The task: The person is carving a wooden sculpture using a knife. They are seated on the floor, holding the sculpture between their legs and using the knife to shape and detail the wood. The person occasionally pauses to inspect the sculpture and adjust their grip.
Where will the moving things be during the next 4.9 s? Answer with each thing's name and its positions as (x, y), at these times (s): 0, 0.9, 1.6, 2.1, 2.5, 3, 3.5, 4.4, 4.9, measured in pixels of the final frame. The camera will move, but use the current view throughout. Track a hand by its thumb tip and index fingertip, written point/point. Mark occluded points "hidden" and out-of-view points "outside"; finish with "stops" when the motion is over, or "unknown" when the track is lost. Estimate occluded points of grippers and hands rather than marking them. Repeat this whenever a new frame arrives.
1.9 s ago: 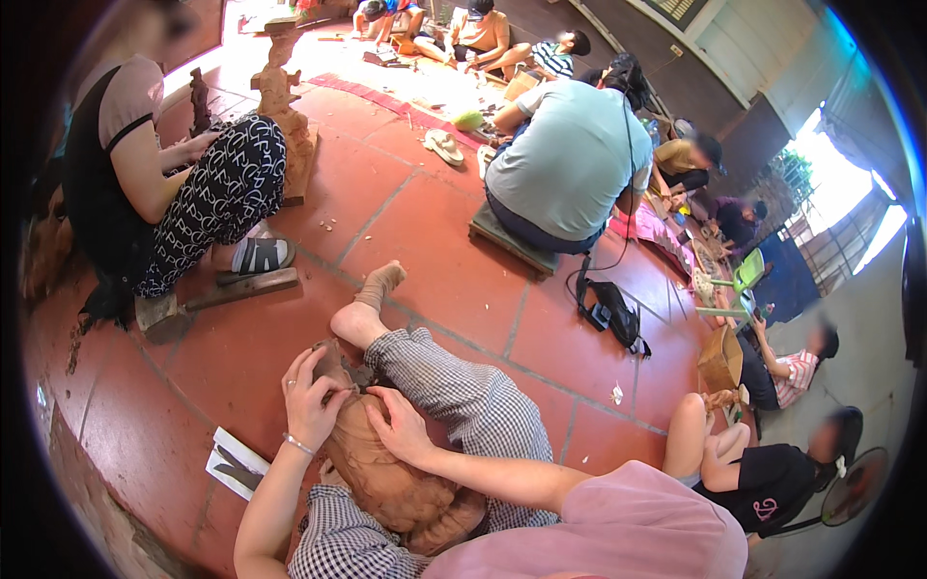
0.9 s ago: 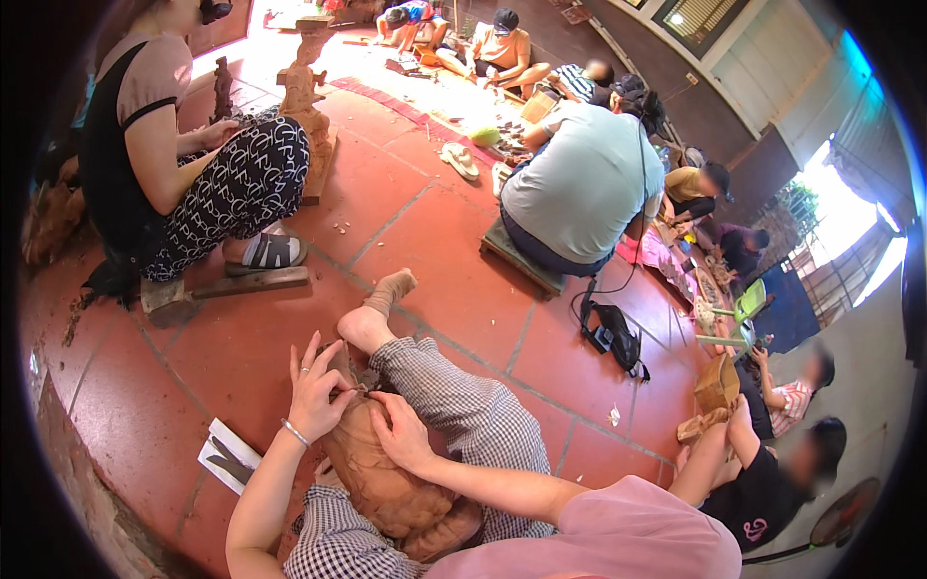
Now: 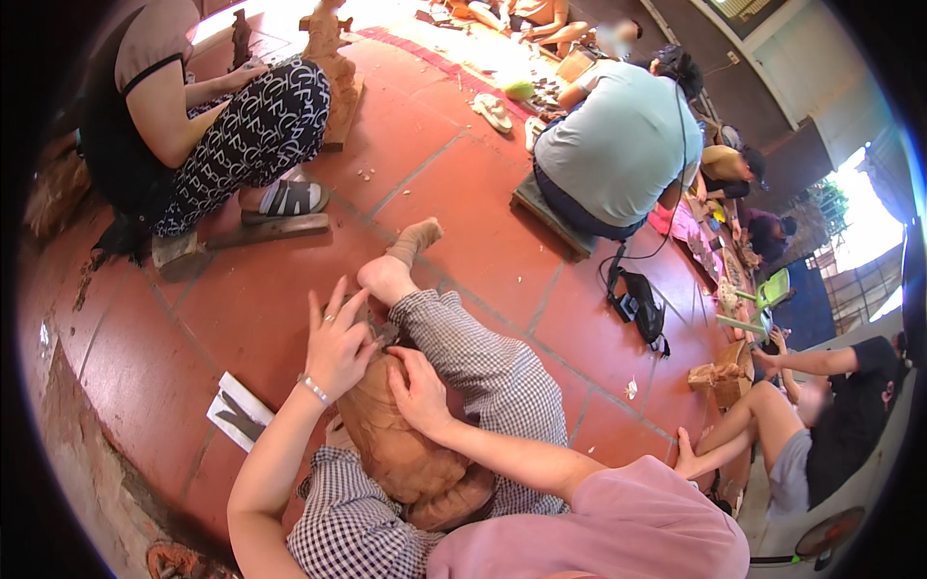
small piece of brown sandpaper: (376, 349) (393, 344) (387, 342) (390, 347) (361, 384) (383, 390) (392, 395) hidden hidden
left hand: (371, 344)/(359, 347) (384, 342)/(375, 339) (380, 342)/(372, 339) (384, 347)/(374, 345) (353, 386)/(348, 383) (382, 384)/(373, 380) (391, 387)/(383, 383) (410, 397)/(400, 393) (410, 393)/(401, 390)
right hand: (391, 370)/(394, 350) (396, 367)/(398, 347) (396, 365)/(398, 346) (404, 362)/(401, 345) (415, 359)/(408, 344) (421, 360)/(415, 345) (422, 367)/(402, 369) (425, 367)/(409, 378) (423, 370)/(407, 378)

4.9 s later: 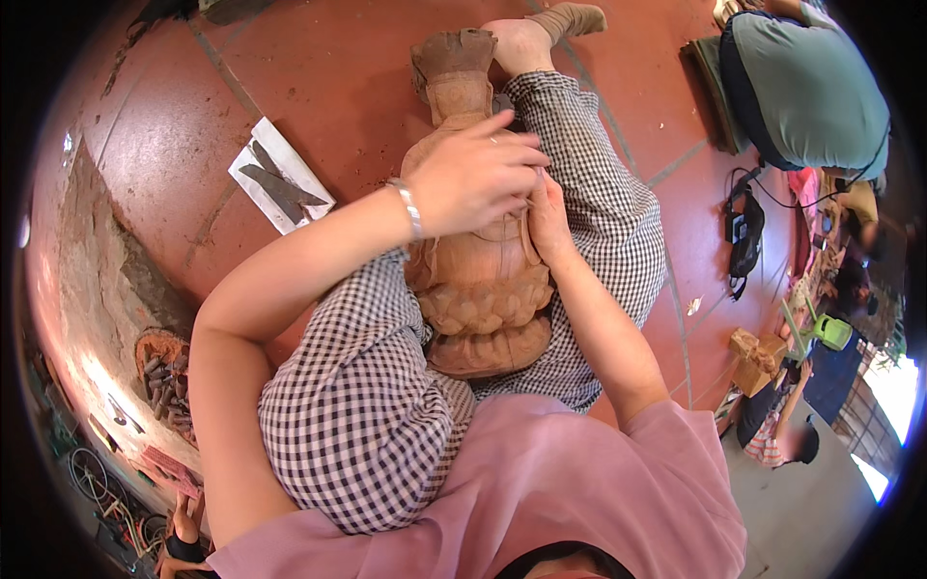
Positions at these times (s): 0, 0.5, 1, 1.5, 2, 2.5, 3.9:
left hand: (510, 191)/(502, 183) (517, 187)/(510, 179) (511, 169)/(511, 159) (490, 171)/(491, 164) (495, 182)/(479, 170) (510, 206)/(495, 203) (500, 216)/(486, 212)

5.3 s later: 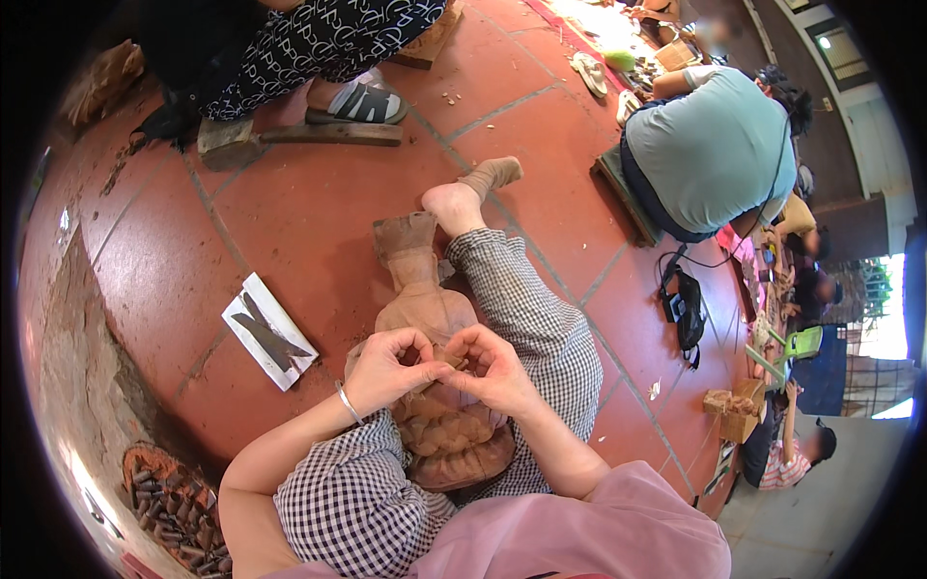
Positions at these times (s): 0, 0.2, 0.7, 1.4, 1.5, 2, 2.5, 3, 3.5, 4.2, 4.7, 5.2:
carved wooden statue: (437, 369) (437, 369) (437, 369) (437, 369) (440, 364) (442, 369) (442, 368) (437, 369) (454, 338) (452, 342) (451, 345) (439, 375)
small piece of brown sandpaper: (440, 371) (437, 367) (437, 356) (423, 351) (433, 366) (433, 365) (446, 363) hidden hidden hidden hidden hidden
left hand: (446, 369)/(430, 364) (454, 373)/(441, 359) (443, 371)/(426, 367) (404, 348)/(415, 338) (407, 358)/(422, 351) (410, 357)/(415, 352) (426, 359)/(435, 353) (461, 359)/(479, 338) (476, 344)/(487, 319) (479, 342)/(484, 313) (483, 349)/(488, 319) (462, 350)/(479, 335)
right hand: (444, 374)/(447, 352) (450, 375)/(449, 351) (442, 363)/(449, 357) (486, 327)/(494, 300) (476, 329)/(476, 314) (467, 330)/(457, 327) (471, 326)/(461, 324) (485, 320)/(471, 310) (501, 300)/(483, 298) (499, 298)/(485, 291) (493, 305)/(485, 297) (474, 323)/(465, 305)

